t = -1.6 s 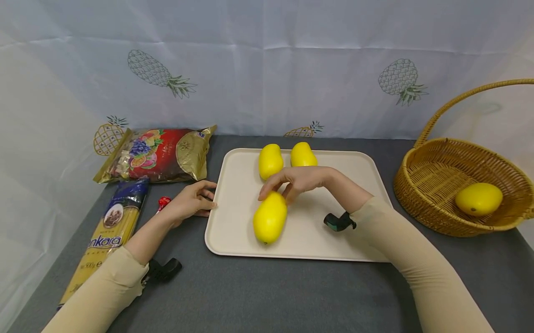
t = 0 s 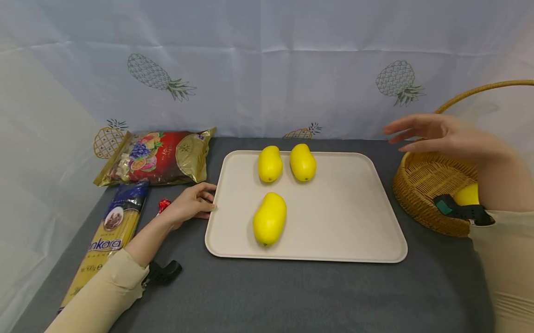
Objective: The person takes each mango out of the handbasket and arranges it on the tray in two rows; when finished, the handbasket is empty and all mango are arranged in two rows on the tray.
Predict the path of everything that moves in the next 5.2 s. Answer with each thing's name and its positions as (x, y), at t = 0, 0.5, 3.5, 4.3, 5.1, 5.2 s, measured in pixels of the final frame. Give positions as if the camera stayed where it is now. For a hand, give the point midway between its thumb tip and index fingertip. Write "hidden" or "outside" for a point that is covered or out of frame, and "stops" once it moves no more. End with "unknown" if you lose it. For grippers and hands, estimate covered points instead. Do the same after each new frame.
yellow mango: (471, 196) (471, 196) (459, 189) (448, 167) (385, 162) (377, 163)
right hand: (400, 139) (432, 138) (456, 177) (443, 154) (379, 149) (371, 151)

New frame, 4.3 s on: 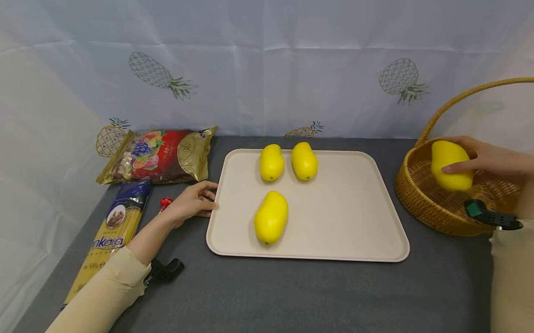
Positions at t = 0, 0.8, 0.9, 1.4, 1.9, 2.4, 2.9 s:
yellow mango: (451, 166) (387, 161) (379, 162) (347, 177) (329, 195) (320, 207) hidden
right hand: (446, 153) (382, 148) (373, 150) (341, 166) (320, 184) (311, 197) unknown

